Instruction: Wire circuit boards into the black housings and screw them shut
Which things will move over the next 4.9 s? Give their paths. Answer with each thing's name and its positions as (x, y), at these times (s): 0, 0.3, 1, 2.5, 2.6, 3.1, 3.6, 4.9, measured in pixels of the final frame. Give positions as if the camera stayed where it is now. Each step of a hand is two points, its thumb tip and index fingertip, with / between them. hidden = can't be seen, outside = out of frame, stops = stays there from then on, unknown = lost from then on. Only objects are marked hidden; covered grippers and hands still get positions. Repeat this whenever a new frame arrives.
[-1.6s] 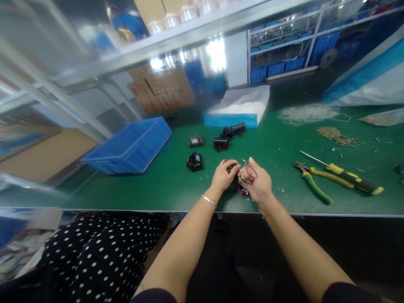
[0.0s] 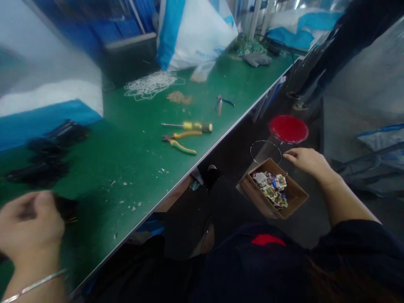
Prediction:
black plastic housing: hidden (54, 213) (104, 196) (116, 199) (116, 199) (117, 201) (117, 201) (120, 198)
yellow and black screwdriver: (191, 126) (191, 126) (191, 126) (169, 216) (168, 217) stops
right hand: (285, 156)/(286, 156) (270, 153)/(271, 153) (173, 155)/(171, 140) (171, 219)/(166, 217) (168, 220)/(163, 218) (169, 219)/(164, 216) (169, 218)/(165, 217) (158, 224)/(159, 208)

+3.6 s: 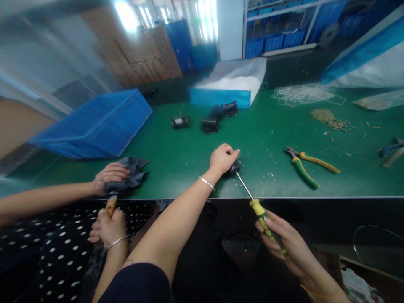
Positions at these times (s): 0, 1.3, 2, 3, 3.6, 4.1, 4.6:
yellow and black screwdriver: (260, 213) (257, 210) (267, 208) (269, 200) (266, 162) (257, 156) (243, 160)
left hand: (239, 151)/(232, 158) (235, 153)/(234, 159) (236, 152)/(233, 159) (237, 151)/(234, 160) (234, 161)/(236, 153) stops
right hand: (265, 218)/(257, 211) (256, 213)/(253, 198) (283, 216)/(267, 205) (280, 215)/(273, 199) (260, 171)/(259, 165) (251, 167)/(252, 154) (247, 171)/(245, 156)

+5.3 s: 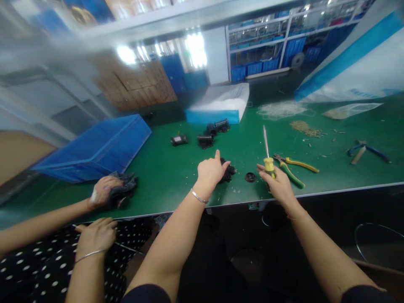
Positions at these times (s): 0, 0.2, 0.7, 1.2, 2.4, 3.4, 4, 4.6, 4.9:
yellow and black screwdriver: (270, 166) (278, 168) (258, 215) (256, 214) (251, 214) (250, 214) (257, 208) (254, 207) (254, 211)
left hand: (228, 162)/(216, 152) (227, 159)/(226, 155) (230, 162)/(223, 168) (225, 160)/(222, 170) (223, 162)/(220, 170) (224, 164)/(223, 169) stops
right hand: (263, 173)/(260, 167) (266, 176)/(266, 179) (265, 224)/(257, 219) (264, 216)/(253, 220) (256, 219)/(249, 215) (255, 219)/(249, 208) (267, 220)/(257, 203) (262, 221)/(255, 201) (263, 218)/(254, 204)

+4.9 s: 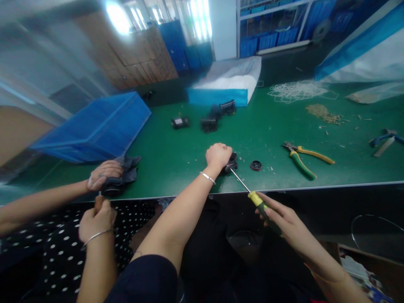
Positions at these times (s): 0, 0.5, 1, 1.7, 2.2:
black plastic housing: (230, 162) (227, 154) (225, 154) (228, 156) (229, 156)
yellow and black screwdriver: (258, 201) (285, 164) (278, 153) stops
left hand: (227, 150)/(226, 154) (226, 142)/(222, 152) (227, 158)/(225, 151) stops
right hand: (266, 208)/(257, 193) (280, 172)/(289, 156) (233, 166)/(234, 148) (239, 164)/(241, 146) (244, 161)/(246, 146)

